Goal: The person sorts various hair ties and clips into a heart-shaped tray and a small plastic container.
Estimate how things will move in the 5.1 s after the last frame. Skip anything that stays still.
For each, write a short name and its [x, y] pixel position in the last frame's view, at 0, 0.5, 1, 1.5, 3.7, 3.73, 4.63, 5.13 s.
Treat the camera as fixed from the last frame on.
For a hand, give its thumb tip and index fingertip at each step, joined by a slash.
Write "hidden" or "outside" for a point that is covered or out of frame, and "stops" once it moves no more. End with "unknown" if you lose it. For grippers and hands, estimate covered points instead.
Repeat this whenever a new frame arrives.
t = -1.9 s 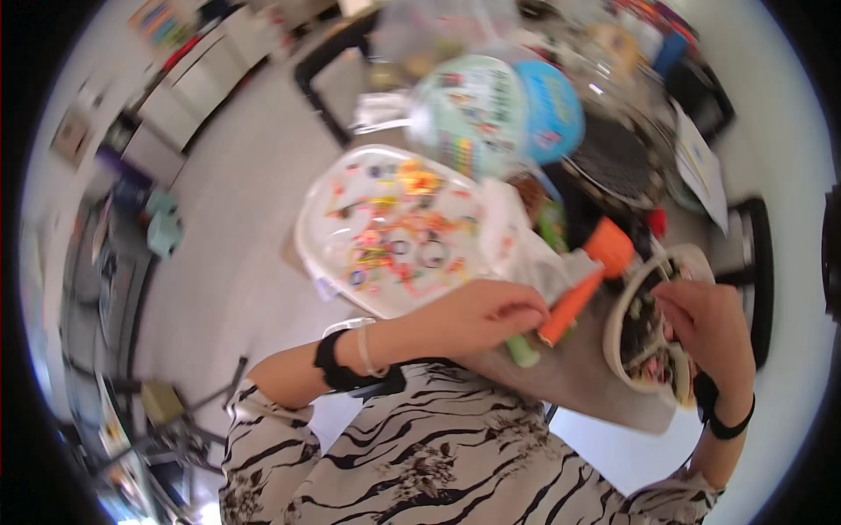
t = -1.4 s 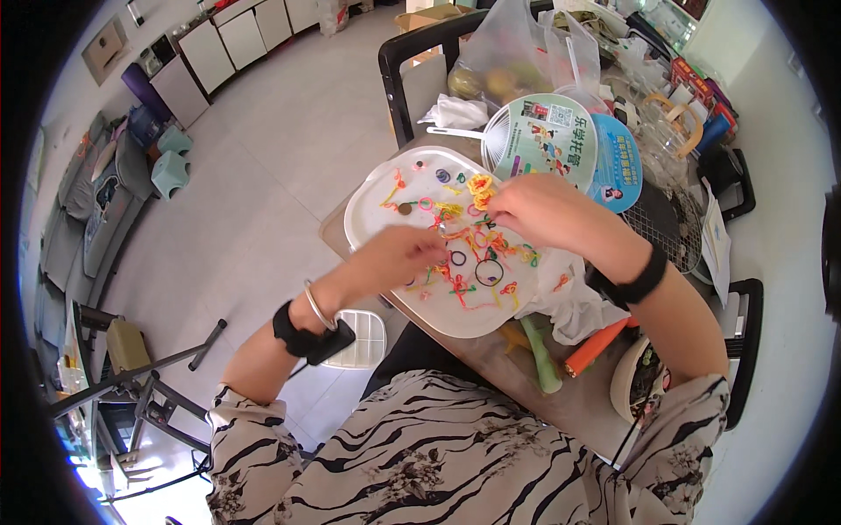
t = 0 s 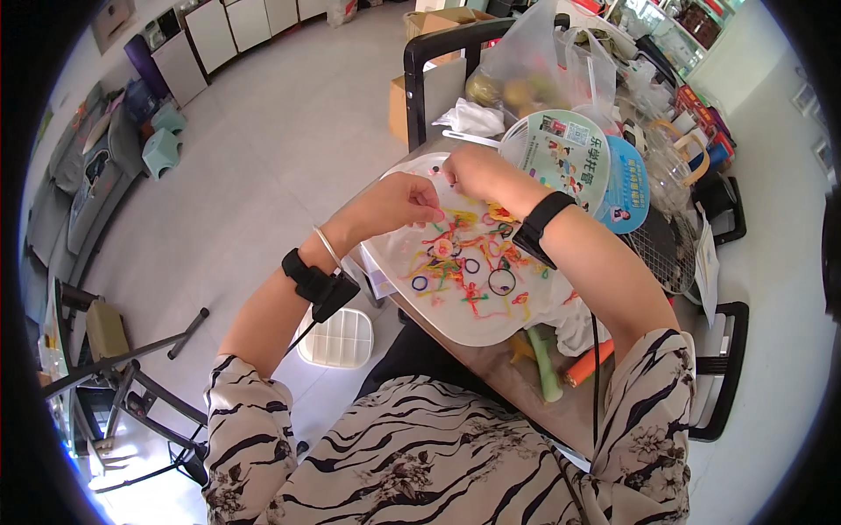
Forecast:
small blue hair tie: [461, 192] [461, 192] [461, 192] [461, 192] [478, 168] [478, 166] hidden hidden
hair tie with pink bead: hidden [463, 173] [455, 180] hidden hidden hidden [460, 181] [645, 354]
left hand: [433, 216]/[431, 215] [460, 187]/[459, 182] [451, 186]/[451, 182] [425, 183]/[427, 184] [472, 163]/[468, 164] [471, 163]/[467, 164] [452, 172]/[462, 170] [636, 351]/[639, 350]
right hand: [458, 184]/[457, 180] [472, 177]/[466, 170] [461, 186]/[459, 174] [468, 189]/[460, 188] [484, 169]/[488, 154] [485, 168]/[488, 153] [479, 172]/[473, 165] [678, 375]/[676, 369]

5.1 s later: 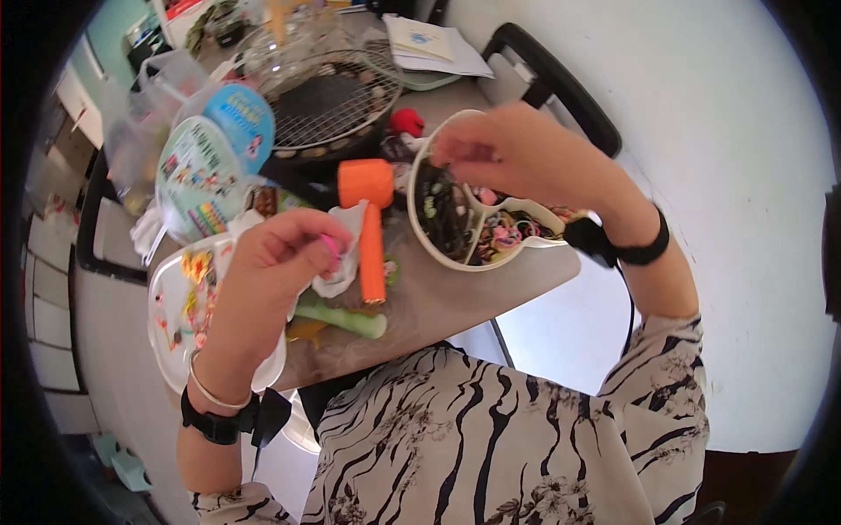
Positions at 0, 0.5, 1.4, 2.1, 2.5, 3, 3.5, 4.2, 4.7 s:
hair tie with pink bead: [331, 245] [522, 228] hidden hidden hidden hidden hidden hidden hidden
small blue hair tie: [208, 389] [208, 389] [208, 389] [208, 389] [208, 389] [210, 383] [173, 364] [176, 313] [178, 313]
small purple hair tie: [212, 339] [212, 339] [212, 339] [212, 339] [212, 339] [199, 333] [184, 327] [182, 307] [185, 308]
left hand: [333, 249]/[343, 239] [522, 227]/[521, 222] [379, 142]/[387, 152] [223, 384]/[218, 378] [213, 373]/[208, 370] [219, 375]/[215, 369] [182, 353]/[174, 346] [197, 349]/[192, 336] [186, 340]/[184, 336]
right hand: [462, 177]/[457, 172] [551, 218]/[539, 209] [497, 257]/[492, 253] [336, 325]/[326, 315] [225, 329]/[226, 322] [231, 319]/[231, 311] [189, 311]/[184, 307] [182, 297]/[181, 310] [198, 332]/[205, 322]

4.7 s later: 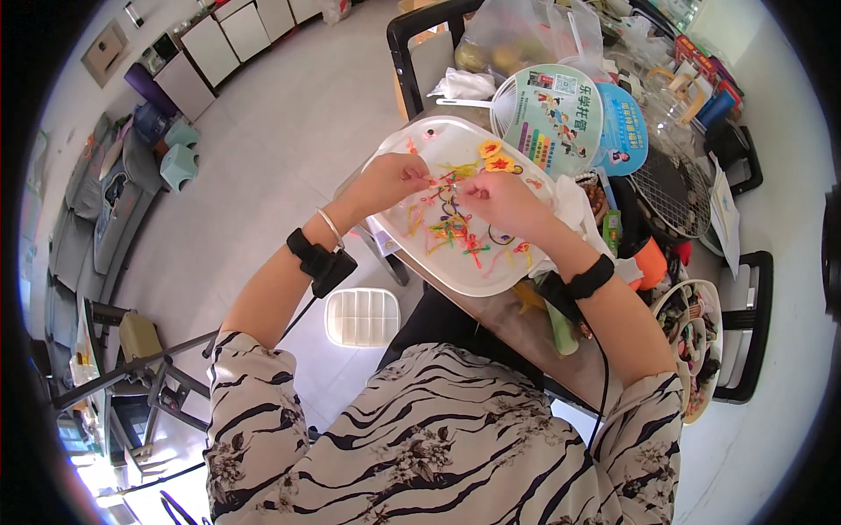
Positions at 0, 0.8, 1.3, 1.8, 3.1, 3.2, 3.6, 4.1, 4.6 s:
small blue hair tie: [499, 186] [491, 186] [490, 191] [498, 192] [521, 192] [529, 191] [549, 195] [547, 190] [552, 186]
left hand: [431, 187]/[428, 181] [441, 213]/[443, 207] [452, 172]/[453, 165] [437, 220]/[444, 215] [494, 189]/[494, 179] [496, 196]/[496, 186] [502, 232]/[496, 224] [536, 172]/[541, 166] [497, 214]/[500, 211]
right hand: [459, 200]/[466, 199] [482, 167]/[470, 175] [480, 166]/[469, 170] [482, 171]/[468, 171] [505, 165]/[492, 164] [512, 164]/[499, 162] [536, 170]/[525, 162] [539, 157]/[525, 156] [553, 178]/[541, 170]

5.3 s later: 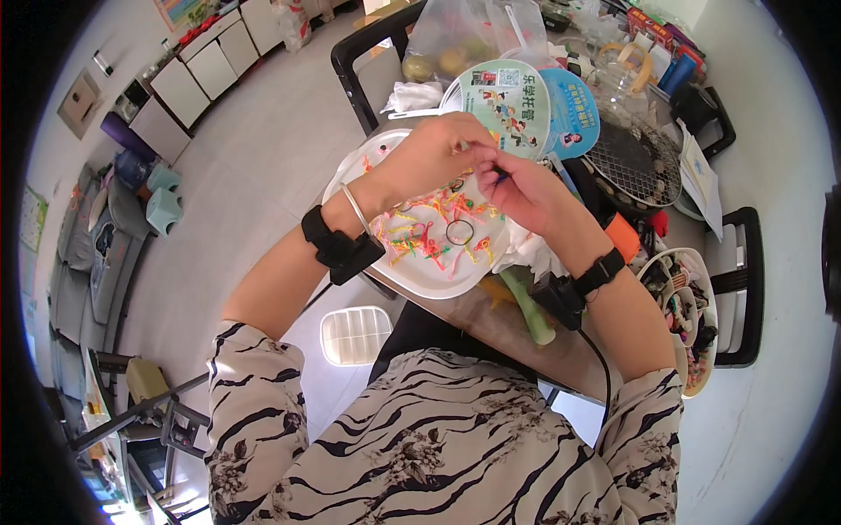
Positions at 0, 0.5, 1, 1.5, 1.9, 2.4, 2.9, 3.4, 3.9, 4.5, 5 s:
small blue hair tie: [501, 173] [496, 181] [492, 188] [507, 174] [516, 180] [497, 175] [524, 183] [526, 185] [514, 199] [681, 320] [677, 354]
left hand: [484, 159]/[488, 155] [459, 188]/[454, 183] [458, 167]/[453, 169] [455, 170]/[456, 166] [465, 166]/[466, 162] [492, 144]/[493, 141] [461, 165]/[460, 160] [488, 216]/[492, 211] [494, 182]/[494, 175] [489, 227]/[504, 225] [476, 203]/[489, 201]
right hand: [489, 146]/[476, 147] [504, 159]/[493, 162] [481, 161]/[471, 167] [499, 152]/[492, 158] [511, 160]/[500, 166] [495, 144]/[483, 148] [513, 154]/[504, 156] [514, 156]/[504, 159] [513, 169]/[499, 168] [681, 291]/[664, 298] [694, 313]/[678, 320]

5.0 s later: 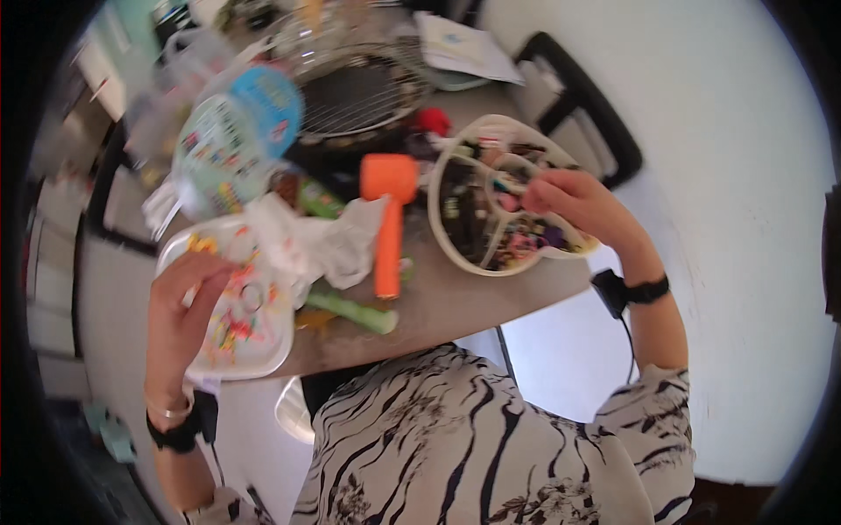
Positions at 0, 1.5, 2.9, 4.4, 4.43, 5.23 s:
left hand: [220, 280]/[226, 269] [179, 274]/[184, 267] [225, 268]/[221, 265] [192, 294]/[201, 285] [191, 295]/[201, 286] [185, 308]/[194, 301]
right hand: [540, 185]/[530, 202] [217, 223]/[211, 225] [204, 232]/[199, 230] [202, 288]/[207, 282] [197, 290]/[204, 284] [219, 288]/[219, 285]

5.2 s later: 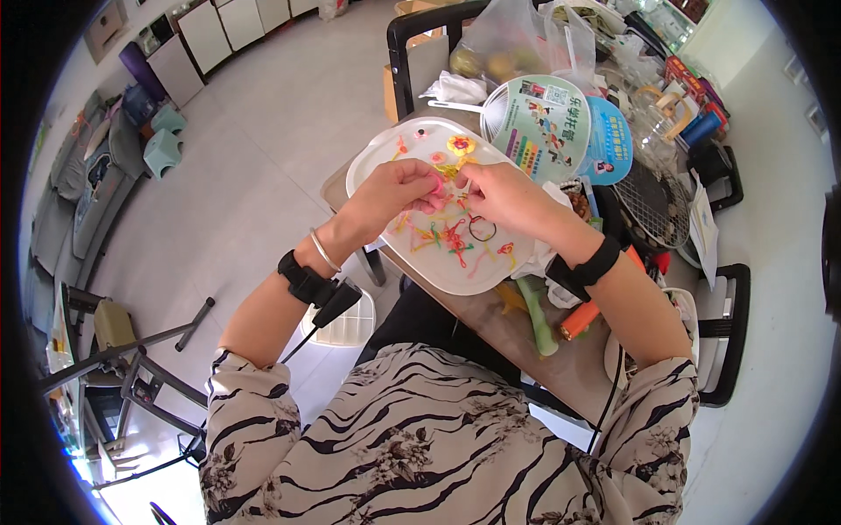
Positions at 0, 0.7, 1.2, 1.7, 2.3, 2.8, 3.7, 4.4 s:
pink hair ties: [435, 193] [479, 166] [566, 191] [648, 312] [520, 306] [530, 274] [638, 380] [638, 380]
left hand: [435, 178]/[441, 182] [475, 163]/[481, 163] [564, 186]/[564, 183] [457, 245]/[459, 241] [450, 199]/[457, 189] [512, 298]/[528, 288] [461, 278]/[487, 277] [448, 260]/[470, 259]
right hand: [468, 198]/[466, 195] [493, 163]/[484, 170] [582, 180]/[571, 185] [656, 306]/[647, 312] [536, 300]/[525, 301] [541, 272]/[528, 268] [668, 375]/[663, 366] [657, 397]/[649, 383]

